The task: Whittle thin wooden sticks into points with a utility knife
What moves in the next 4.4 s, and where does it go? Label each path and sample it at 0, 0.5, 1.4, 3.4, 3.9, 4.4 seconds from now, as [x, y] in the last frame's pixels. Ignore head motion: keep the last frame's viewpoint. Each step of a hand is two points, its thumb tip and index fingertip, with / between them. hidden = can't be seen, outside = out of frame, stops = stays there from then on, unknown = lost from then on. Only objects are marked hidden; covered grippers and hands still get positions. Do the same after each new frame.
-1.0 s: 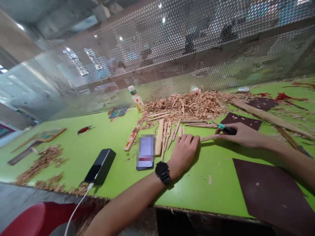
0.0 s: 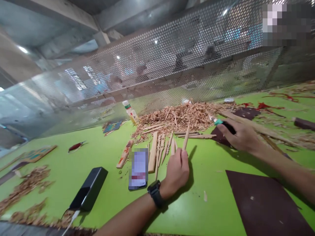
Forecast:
black and teal utility knife: [224, 125] [215, 129] [215, 142] [204, 138] [206, 134] [201, 138]
left hand: [186, 151]/[188, 161] [186, 154]/[188, 159] [187, 155]/[185, 152] unknown
right hand: [218, 126]/[215, 121] [211, 131]/[209, 132] [208, 147]/[203, 138] [199, 140]/[200, 140] [203, 136]/[201, 135] [200, 144]/[196, 138]

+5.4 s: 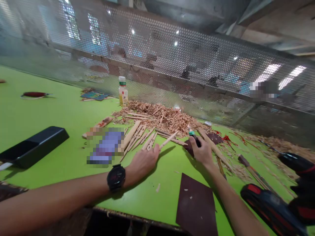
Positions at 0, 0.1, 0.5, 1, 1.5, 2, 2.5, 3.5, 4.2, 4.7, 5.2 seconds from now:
black and teal utility knife: [194, 138] [187, 143] [193, 139] [173, 149] [180, 145] [182, 143] [181, 150] [179, 149] [178, 149] [181, 146] [177, 147]
left hand: [154, 153]/[156, 150] [153, 151]/[155, 148] [157, 153]/[157, 151] [159, 147]/[156, 154] [160, 143]/[159, 151] [159, 144]/[157, 156] [164, 147]/[159, 158] [163, 146]/[161, 154] [163, 151]/[160, 154] [160, 143]/[158, 153] [162, 144]/[160, 150]
right hand: [190, 138]/[190, 143] [181, 145]/[181, 146] [187, 140]/[188, 142] [172, 152]/[172, 147] [176, 149]/[176, 143] [179, 147]/[178, 144] [178, 153]/[178, 151] [177, 153]/[178, 149] [176, 153]/[177, 149] [178, 149]/[182, 152] [175, 150]/[173, 146]

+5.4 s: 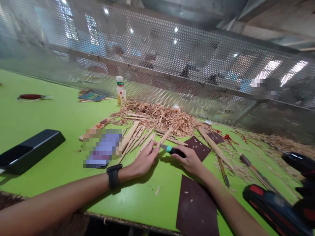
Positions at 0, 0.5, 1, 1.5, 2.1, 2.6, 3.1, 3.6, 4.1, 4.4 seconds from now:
black and teal utility knife: [174, 151] [174, 151] [175, 149] [178, 144] [180, 148] [177, 152] [178, 151] [190, 143] [180, 149] [177, 152]
thin wooden stick: [160, 144] [160, 145] [160, 146] [160, 148] [161, 145] [161, 148] stops
left hand: [161, 146]/[160, 151] [162, 147]/[160, 155] [165, 148]/[158, 156] [164, 151]/[159, 162] [163, 149]/[159, 158] [163, 149]/[158, 160] [163, 151]/[158, 161] [163, 151]/[158, 164] [163, 149]/[158, 161] [163, 149]/[159, 161]
right hand: [172, 154]/[170, 150] [173, 153]/[172, 149] [174, 152]/[173, 147] [181, 144]/[179, 141] [177, 151]/[177, 147] [174, 156]/[174, 153] [175, 154]/[175, 150] [187, 146]/[187, 144] [178, 151]/[178, 149] [175, 154]/[175, 153]

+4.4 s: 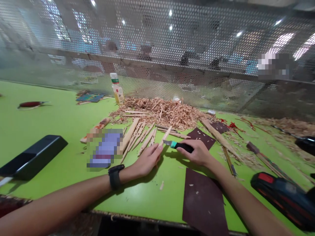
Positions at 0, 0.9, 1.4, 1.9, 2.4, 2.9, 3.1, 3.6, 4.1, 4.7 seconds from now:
black and teal utility knife: [179, 146] [186, 136] [189, 135] [187, 137] [180, 144] [182, 142] [182, 142] [188, 135] [193, 134] [180, 143]
right hand: [177, 149]/[177, 147] [185, 138]/[185, 138] [186, 137]/[189, 139] [184, 139]/[183, 142] [178, 146]/[177, 145] [180, 145]/[181, 143] [180, 145]/[181, 142] [188, 136]/[189, 137] [188, 137]/[189, 138] [178, 145]/[179, 145]

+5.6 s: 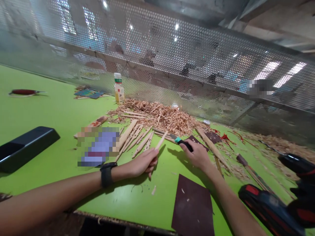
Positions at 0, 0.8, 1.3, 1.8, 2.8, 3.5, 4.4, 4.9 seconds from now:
black and teal utility knife: [183, 143] [174, 150] [186, 140] [174, 148] [183, 140] [179, 141] [174, 146] [180, 141]
left hand: [161, 149]/[155, 160] [162, 155]/[154, 163] [162, 151]/[156, 157] [162, 154]/[157, 158] [161, 153]/[161, 159] [162, 153]/[161, 158] [159, 147]/[152, 155] [161, 150]/[155, 156]
right hand: [180, 144]/[181, 147] [172, 152]/[174, 153] [181, 142]/[181, 144] [173, 149]/[172, 147] [181, 141]/[179, 141] [177, 141]/[177, 141] [172, 147]/[171, 145] [176, 145]/[179, 137]

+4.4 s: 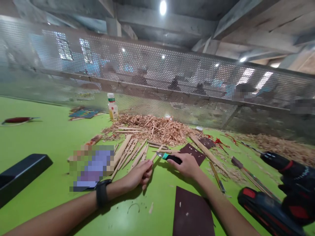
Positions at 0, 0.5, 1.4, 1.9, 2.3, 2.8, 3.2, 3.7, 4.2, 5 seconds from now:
black and teal utility knife: [170, 157] [176, 152] [172, 158] [172, 158] [170, 161] [170, 161] [169, 160] [175, 156] [170, 163] [176, 152]
left hand: [154, 160]/[149, 170] [156, 163]/[151, 170] [157, 163]/[157, 165] [155, 160]/[155, 167] [157, 163]/[153, 164] [158, 165]/[154, 173] [157, 164]/[152, 173] [158, 167]/[154, 173] [158, 165]/[152, 176] [157, 166]/[151, 181]
right hand: [168, 159]/[168, 156] [172, 157]/[174, 148] [170, 162]/[168, 154] [169, 162]/[168, 155] [168, 166]/[166, 159] [168, 165]/[167, 161] [168, 162]/[167, 158] [173, 158]/[172, 156] [169, 166]/[170, 164] [176, 155]/[176, 155]

